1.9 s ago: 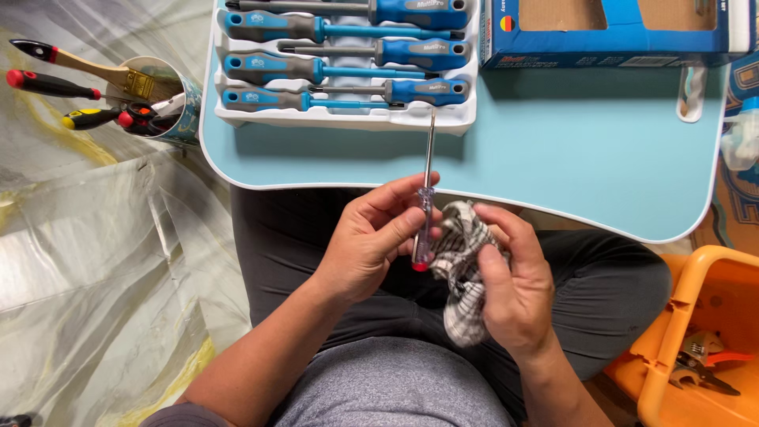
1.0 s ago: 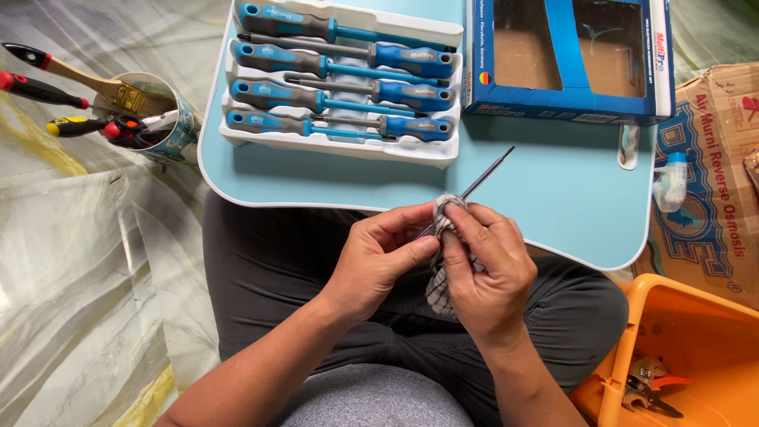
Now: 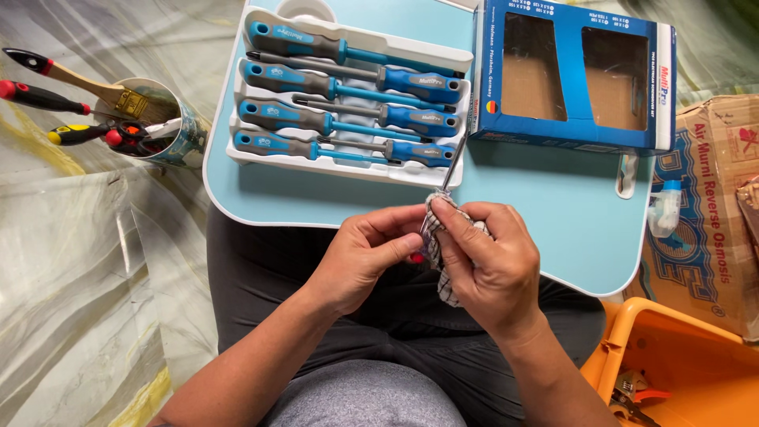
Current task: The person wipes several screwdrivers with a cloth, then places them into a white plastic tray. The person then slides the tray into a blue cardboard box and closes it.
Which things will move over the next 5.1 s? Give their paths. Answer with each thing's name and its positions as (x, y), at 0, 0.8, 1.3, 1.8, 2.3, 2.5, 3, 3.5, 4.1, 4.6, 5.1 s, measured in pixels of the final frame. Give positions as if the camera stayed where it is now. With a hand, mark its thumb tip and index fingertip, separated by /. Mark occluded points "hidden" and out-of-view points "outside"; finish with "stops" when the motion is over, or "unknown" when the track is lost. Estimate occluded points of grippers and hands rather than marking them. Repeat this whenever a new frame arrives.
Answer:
clear tester screwdriver with red cap: (442, 192) (418, 186) (451, 216) (462, 210) (458, 219) (451, 222) (435, 218) (444, 220) (442, 216) (454, 203) (441, 220)
black and white checkered cloth: (436, 247) (441, 260) (468, 240) (453, 252) (485, 221) (514, 225) (556, 206) (459, 238) (476, 259) (455, 258) (457, 273)
left hand: (417, 237)/(432, 207) (412, 211)/(427, 188) (425, 235)/(448, 218) (433, 248)/(447, 226) (428, 247)/(445, 229) (423, 241)/(441, 223) (421, 244)/(435, 219) (433, 259)/(441, 226) (429, 250)/(430, 221) (427, 247)/(434, 234) (419, 256)/(421, 273)
right hand: (435, 230)/(432, 201) (442, 246)/(442, 221) (462, 225)/(460, 198) (455, 235)/(455, 207) (489, 203)/(495, 175) (514, 201)/(526, 169) (563, 183)/(580, 154) (457, 226)/(456, 198) (479, 214)/(468, 188) (457, 217)/(445, 207) (441, 237)/(424, 230)

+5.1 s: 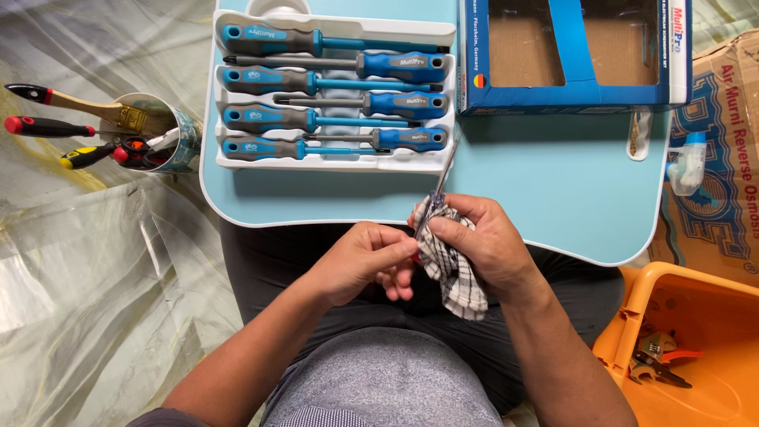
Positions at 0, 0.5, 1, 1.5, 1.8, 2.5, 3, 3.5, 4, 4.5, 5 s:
clear tester screwdriver with red cap: (433, 203) (392, 200) (385, 205) (383, 194) (404, 196) (417, 220) (422, 227) (394, 202) (382, 192) (378, 181) (413, 159)
black and white checkered cloth: (452, 259) (434, 237) (443, 258) (437, 259) (424, 247) (438, 253) (453, 236) (559, 163) (584, 184) stops
left hand: (412, 242)/(416, 259) (388, 201)/(395, 186) (403, 216)/(408, 199) (391, 209)/(404, 193) (399, 216)/(413, 197) (413, 238)/(418, 211) (407, 229)/(422, 229) (375, 219)/(382, 199) (363, 208)/(382, 190) (361, 208)/(364, 186) (346, 187)/(324, 155)
right hand: (433, 222)/(416, 215) (424, 222)/(429, 197) (443, 219)/(432, 210) (433, 235)/(433, 211) (419, 235)/(418, 216) (443, 203)/(430, 199) (470, 184)/(450, 190) (552, 152)/(577, 116) (431, 226)/(434, 205) (412, 200)/(416, 183) (446, 165)/(451, 149)

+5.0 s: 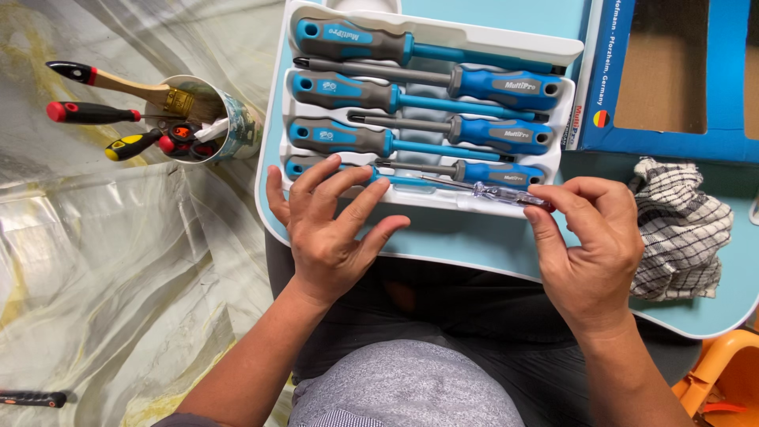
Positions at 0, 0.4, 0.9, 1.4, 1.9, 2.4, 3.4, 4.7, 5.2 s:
clear tester screwdriver with red cap: (484, 190) (464, 203) (462, 202) (460, 198) (462, 196) (462, 196) hidden hidden hidden
black and white checkered cloth: (676, 231) (676, 231) (676, 231) (676, 231) (676, 231) (676, 231) (676, 231) (676, 231) (728, 228)
blue cardboard box with windows: (700, 77) (700, 77) (700, 77) (700, 77) (700, 77) (700, 77) (686, 64) (646, 116) (564, 79)
left hand: (405, 219)/(387, 182) (403, 213)/(393, 182) (399, 205)/(402, 191) (399, 201)/(401, 191) (392, 200)/(394, 186) (390, 199)/(399, 180) (512, 243)/(522, 206) (495, 246)/(483, 155) (461, 223)/(427, 148)
right hand: (526, 207)/(537, 192) (511, 214)/(518, 195) (511, 213)/(516, 195) (513, 210)/(514, 195) (510, 214)/(522, 194) (626, 242)/(658, 217) outside outside (691, 227)/(737, 215)

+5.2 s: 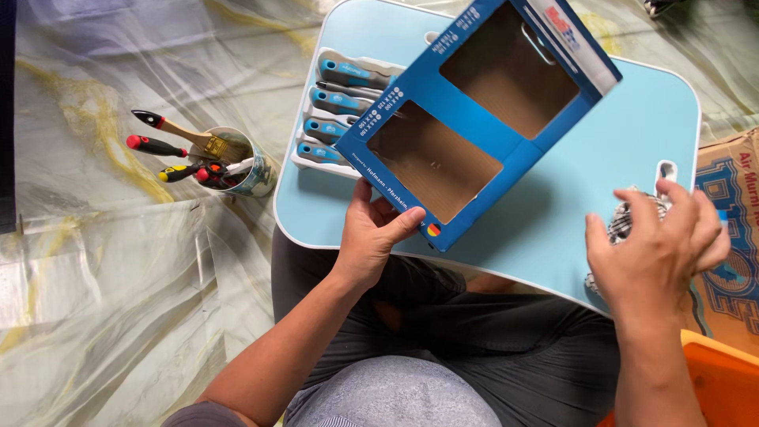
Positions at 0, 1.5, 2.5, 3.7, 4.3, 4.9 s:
clear tester screwdriver with red cap: hidden (448, 212) (492, 238) hidden hidden hidden
black and white checkered cloth: (624, 228) (655, 248) stops
blue cardboard box with windows: (477, 119) (336, 60) (459, 130) (447, 109) (437, 118) (424, 116)
white plastic tray of blue screwdrivers: (344, 113) (448, 158) (581, 190) stops
left hand: (417, 211)/(392, 167) (323, 161)/(303, 136) (347, 153)/(354, 121) (423, 187)/(412, 163) (400, 181)/(354, 151) (405, 197)/(354, 152)
right hand: (594, 225)/(620, 211) (524, 136)/(529, 128) (605, 157)/(595, 135) (500, 199)/(487, 184) (478, 194)/(463, 183) (507, 180)/(550, 146)

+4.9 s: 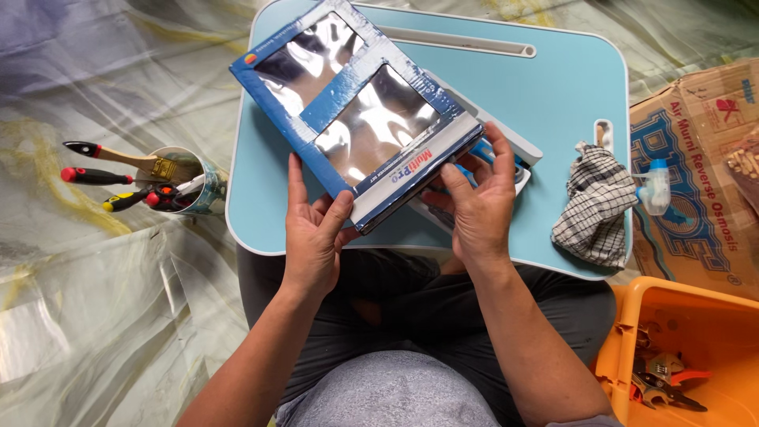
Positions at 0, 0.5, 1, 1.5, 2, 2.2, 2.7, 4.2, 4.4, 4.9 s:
blue cardboard box with windows: (356, 109) (336, 100) (336, 107) (317, 111) (315, 98) (300, 92) (273, 63) (304, 25) (308, 30) (299, 44)
left hand: (346, 194)/(293, 156) (359, 205)/(286, 149) (310, 182)/(274, 142) (340, 212)/(267, 145) (316, 224)/(290, 158) (299, 200)/(275, 151) (312, 155)/(237, 110) (324, 87)/(263, 45) (330, 98)/(270, 57) (330, 108)/(266, 67)
right hand: (445, 162)/(484, 123) (456, 166)/(472, 131) (442, 154)/(460, 139) (424, 170)/(409, 166) (390, 177)/(400, 141) (381, 176)/(398, 138) (355, 131)/(375, 90) (431, 82)/(443, 64) (374, 94)/(380, 72) (444, 154)/(486, 83)

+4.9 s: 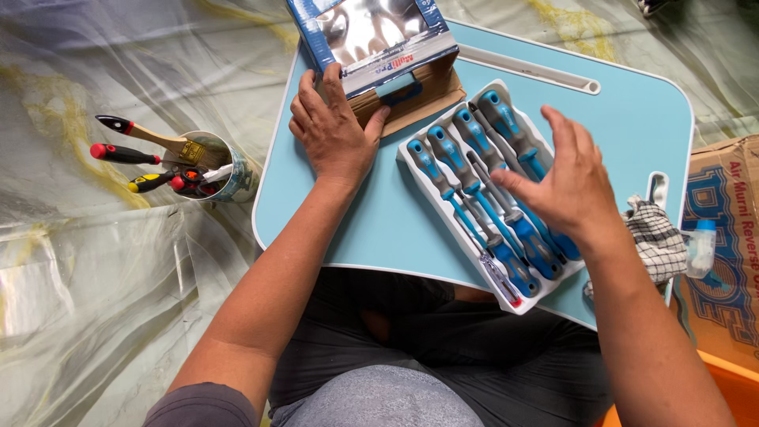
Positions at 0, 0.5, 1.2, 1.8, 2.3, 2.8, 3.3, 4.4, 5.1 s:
clear tester screwdriver with red cap: (485, 260) (484, 254) (466, 256) (443, 263) (416, 238) (430, 264) (444, 267) (414, 236) (385, 231)
white plastic tray of blue screwdrivers: (498, 197) (497, 195) (496, 205) (492, 213) (449, 184) (433, 205) (445, 206) (449, 188) (431, 182)
left hand: (386, 113)/(337, 64) (367, 116)/(344, 75) (394, 159)/(374, 150) (440, 205)/(423, 155) (370, 142)/(363, 109) (331, 143)/(337, 127) (331, 136)/(325, 99) (350, 162)/(340, 111) (352, 125)/(331, 108)
right hand: (495, 176)/(548, 114) (552, 173)/(558, 157) (551, 186)/(552, 179) (536, 199)/(528, 171) (500, 186)/(492, 136) (479, 188)/(463, 144) (490, 185)/(470, 148) (483, 171)/(476, 130) (466, 169)/(459, 124)

